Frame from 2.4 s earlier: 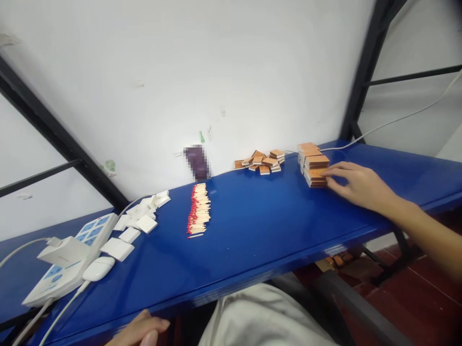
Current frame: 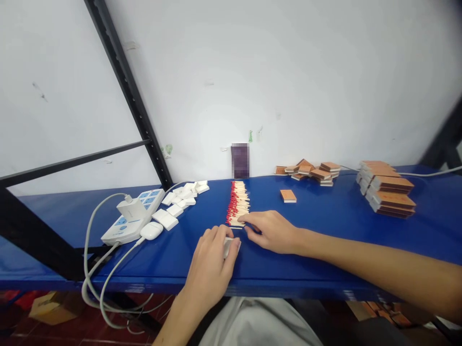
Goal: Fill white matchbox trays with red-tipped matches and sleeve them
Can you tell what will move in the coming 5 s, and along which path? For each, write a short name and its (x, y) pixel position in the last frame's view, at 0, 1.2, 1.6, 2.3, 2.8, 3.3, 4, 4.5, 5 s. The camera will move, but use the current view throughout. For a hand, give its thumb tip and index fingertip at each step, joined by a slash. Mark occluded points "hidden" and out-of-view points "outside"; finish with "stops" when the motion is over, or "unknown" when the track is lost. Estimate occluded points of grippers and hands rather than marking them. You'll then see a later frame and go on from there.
empty white matchbox tray: (230, 246) (236, 249) stops
left hand: (233, 239)/(233, 245) (231, 250)/(229, 239) (236, 262)/(235, 243) (227, 243)/(230, 226) (228, 246)/(231, 229) (229, 247)/(231, 231) (230, 248)/(234, 233) stops
right hand: (247, 230)/(237, 225) (247, 229)/(234, 219) (246, 230)/(234, 218) (247, 232)/(235, 226) (249, 236)/(236, 230) (252, 229)/(253, 232) (252, 231)/(245, 230) (251, 234)/(244, 237) (251, 233)/(243, 233)

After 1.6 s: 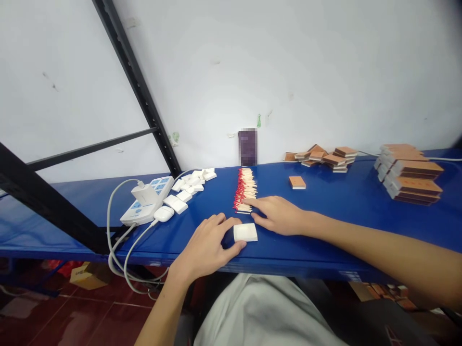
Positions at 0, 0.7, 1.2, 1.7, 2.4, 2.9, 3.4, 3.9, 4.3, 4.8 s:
left hand: (243, 242)/(243, 225) (234, 225)/(238, 210) (236, 228)/(238, 213) (236, 228)/(238, 214) (238, 229)/(241, 216) (237, 230)/(241, 216) (237, 230)/(242, 217) (240, 235)/(241, 220) (242, 237)/(239, 228) (221, 218)/(221, 221)
right hand: (254, 214)/(242, 203) (255, 216)/(243, 210) (256, 219)/(244, 214) (259, 213)/(260, 216) (259, 214)/(252, 213) (258, 218)/(251, 220) (259, 216)/(250, 216) (260, 221)/(244, 223) (260, 220)/(244, 220) (259, 221)/(243, 218)

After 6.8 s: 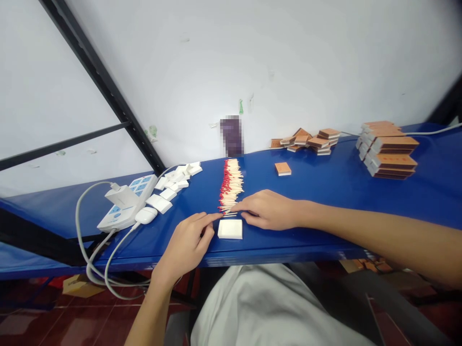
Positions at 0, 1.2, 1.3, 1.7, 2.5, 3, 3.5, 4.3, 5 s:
left hand: (212, 224)/(225, 216) (213, 223)/(225, 211) (213, 223)/(225, 211) (214, 222)/(225, 210) (213, 223)/(224, 211) (224, 241)/(225, 226) (216, 219)/(221, 214) (210, 217)/(218, 218) (210, 216)/(218, 212)

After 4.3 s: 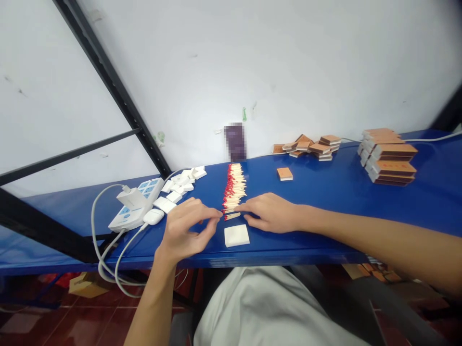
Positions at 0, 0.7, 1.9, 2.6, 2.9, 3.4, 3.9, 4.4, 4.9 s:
left hand: (215, 218)/(222, 219) (215, 218)/(222, 214) (218, 220)/(228, 216) (217, 221)/(228, 212) (218, 221)/(229, 218) (217, 222)/(231, 216) (217, 222)/(230, 215) (217, 222)/(230, 216) (216, 218)/(227, 207)

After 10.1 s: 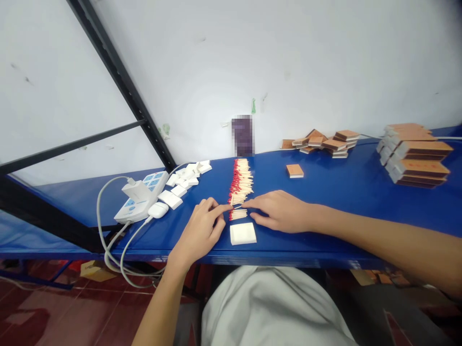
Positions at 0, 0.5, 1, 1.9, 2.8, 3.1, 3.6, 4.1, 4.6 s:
left hand: (223, 215)/(234, 208) (223, 214)/(231, 214) (226, 215)/(233, 211) (234, 216)/(235, 214) (230, 215)/(232, 219) (230, 216)/(232, 219) (233, 215)/(232, 219) stops
right hand: (253, 215)/(240, 209) (252, 215)/(240, 208) (251, 215)/(241, 211) (244, 214)/(245, 218) stops

